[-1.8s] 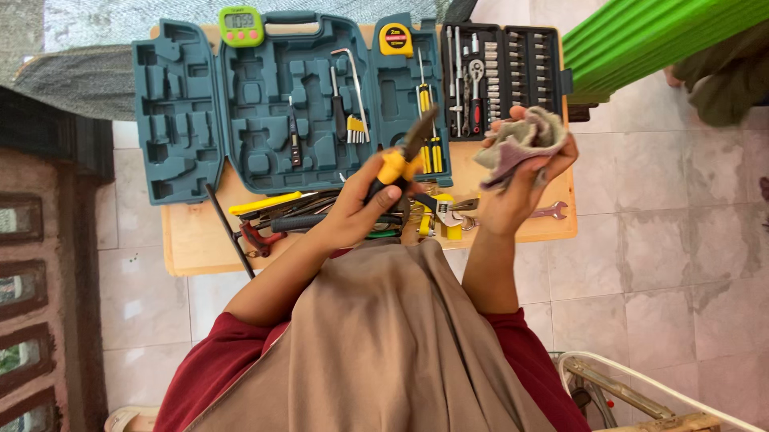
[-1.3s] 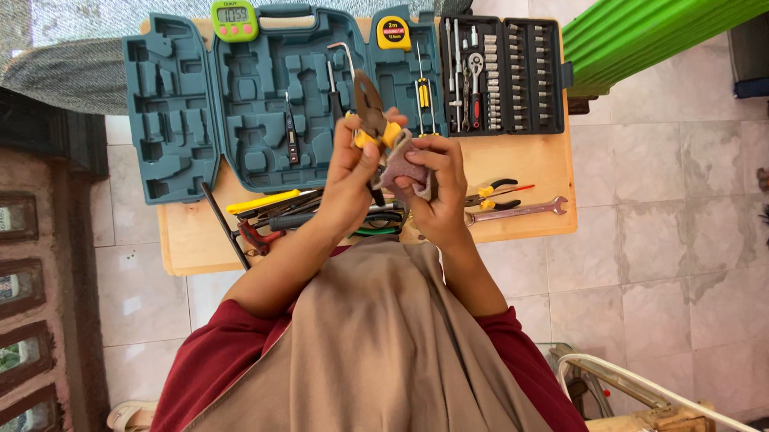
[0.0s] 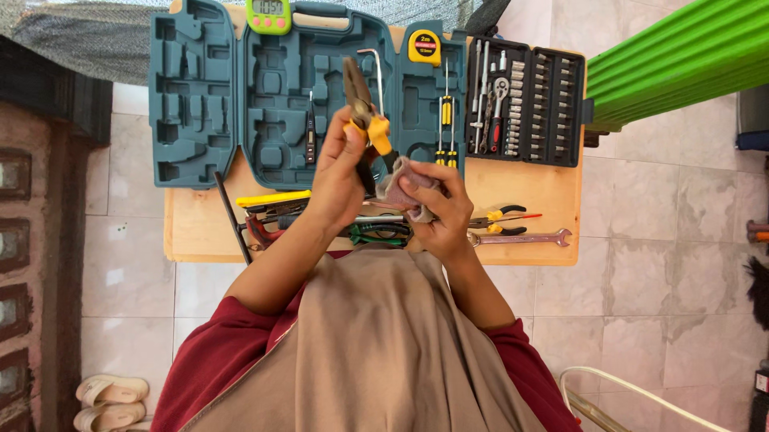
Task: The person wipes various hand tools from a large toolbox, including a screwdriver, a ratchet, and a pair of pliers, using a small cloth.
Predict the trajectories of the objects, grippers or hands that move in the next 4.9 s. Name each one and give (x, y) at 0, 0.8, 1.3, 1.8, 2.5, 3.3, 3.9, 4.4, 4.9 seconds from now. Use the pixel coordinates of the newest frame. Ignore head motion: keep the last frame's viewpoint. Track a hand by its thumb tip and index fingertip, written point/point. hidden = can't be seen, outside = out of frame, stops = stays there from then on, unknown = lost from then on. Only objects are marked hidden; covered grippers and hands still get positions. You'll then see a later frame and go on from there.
yellow and black combination pliers: (370, 127) (271, 121) (288, 127) (290, 129) (289, 124) (288, 83) (289, 86) (292, 84) (296, 82)
small purple-grey cloth: (407, 188) (438, 164) (419, 164) (422, 164) (424, 162) (420, 152) (423, 147) (413, 141) (405, 137)
left hand: (352, 129)/(365, 109) (281, 122)/(271, 108) (298, 148)/(274, 119) (311, 153)/(272, 134) (307, 150)/(273, 131) (305, 98)/(274, 79) (297, 88)/(276, 83) unknown
right hand: (406, 199)/(407, 177) (433, 172)/(442, 154) (413, 174)/(421, 156) (416, 173)/(423, 155) (417, 170)/(426, 152) (414, 161)/(421, 141) (419, 155)/(426, 136) (409, 150)/(415, 132) (401, 148)/(406, 128)

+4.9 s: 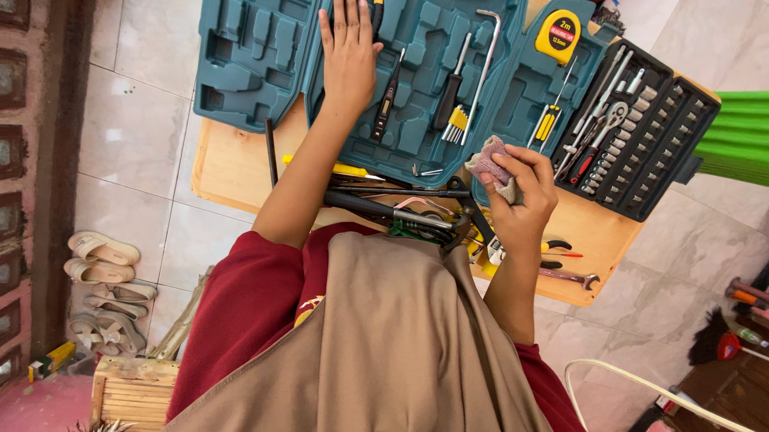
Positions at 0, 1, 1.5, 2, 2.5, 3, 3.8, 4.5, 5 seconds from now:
small purple-grey cloth: (491, 164) (556, 209) (530, 252) (510, 270) (523, 282) (540, 277) (561, 283) (592, 267) (580, 259)
left hand: (381, 42)/outside (351, 147)/(339, 100) (374, 200)/(383, 164) (372, 229)/(393, 207) (307, 199)/(331, 182) (256, 227)/(270, 205) (388, 246)/(407, 229) (418, 247)/(444, 224) (441, 262)/(461, 240)
right hand: (481, 173)/(498, 156) (543, 224)/(534, 208) (519, 261)/(518, 247) (487, 275)/(497, 266) (492, 286)/(507, 278) (518, 282)/(526, 276) (534, 292)/(550, 278) (559, 279)/(588, 260) (549, 269)/(566, 258)

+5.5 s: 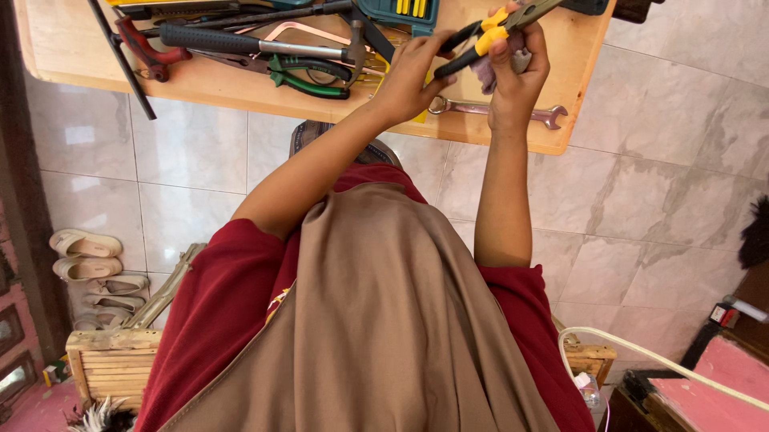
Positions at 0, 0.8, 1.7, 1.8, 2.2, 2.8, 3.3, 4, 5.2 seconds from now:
yellow and black long-nose pliers: (495, 30) outside (162, 36) (174, 45) outside outside (338, 1) outside outside
small purple-grey cloth: (495, 67) (519, 57) outside outside outside outside outside outside outside
left hand: (450, 88)/(457, 27) (398, 62)/(421, 5) (109, 73)/(141, 29) (121, 75)/outside (176, 32)/outside outside outside/(302, 15) outside outside
right hand: (497, 45)/(508, 11) (517, 52)/(569, 25) outside outside outside outside outside outside outside

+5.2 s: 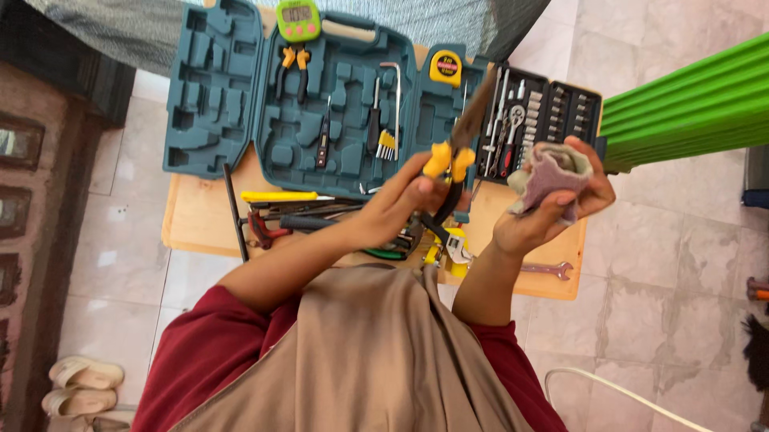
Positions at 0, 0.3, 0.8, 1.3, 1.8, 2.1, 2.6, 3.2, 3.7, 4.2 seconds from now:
yellow and black long-nose pliers: (451, 160) (455, 155) (406, 112) (435, 145) (377, 140) (372, 151) (351, 133) (368, 141) (386, 162) (401, 167)
small purple-grey cloth: (550, 178) (511, 177) (441, 207) (445, 181) (394, 212) (438, 192) (402, 212) (399, 203) (416, 189) (436, 224)
left hand: (428, 187)/(449, 163) (427, 168)/(447, 144) (389, 132)/(417, 108) (408, 158)/(431, 133) (394, 145)/(407, 124) (373, 138)/(402, 146) (340, 114)/(373, 92) (365, 128)/(397, 116) (381, 150)/(422, 144) (392, 138)/(429, 152)
right hand: (565, 197)/(582, 176) (519, 187)/(530, 165) (434, 206)/(449, 199) (429, 181)/(451, 169) (379, 214)/(393, 200) (417, 201)/(429, 181) (394, 218)/(394, 206) (383, 212)/(385, 197) (403, 195)/(414, 171) (423, 231)/(430, 213)

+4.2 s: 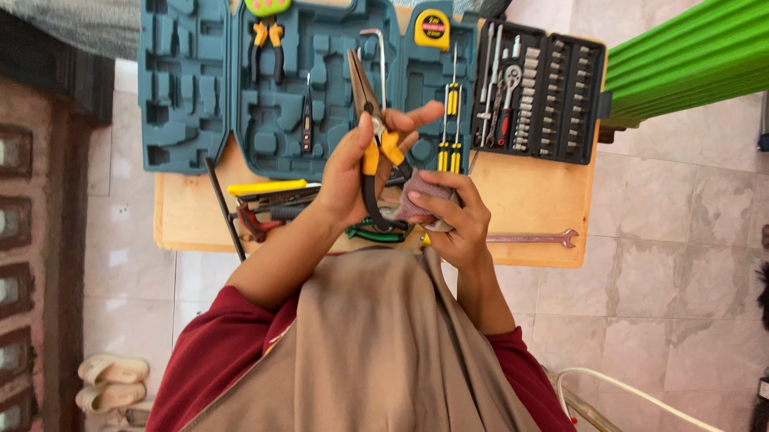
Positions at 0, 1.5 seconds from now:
yellow and black long-nose pliers: (379, 144) (421, 126)
small purple-grey cloth: (424, 202) (470, 181)
left hand: (365, 113)/(407, 125) (405, 94)/(435, 118)
right hand: (412, 211)/(416, 191) (457, 188)/(474, 158)

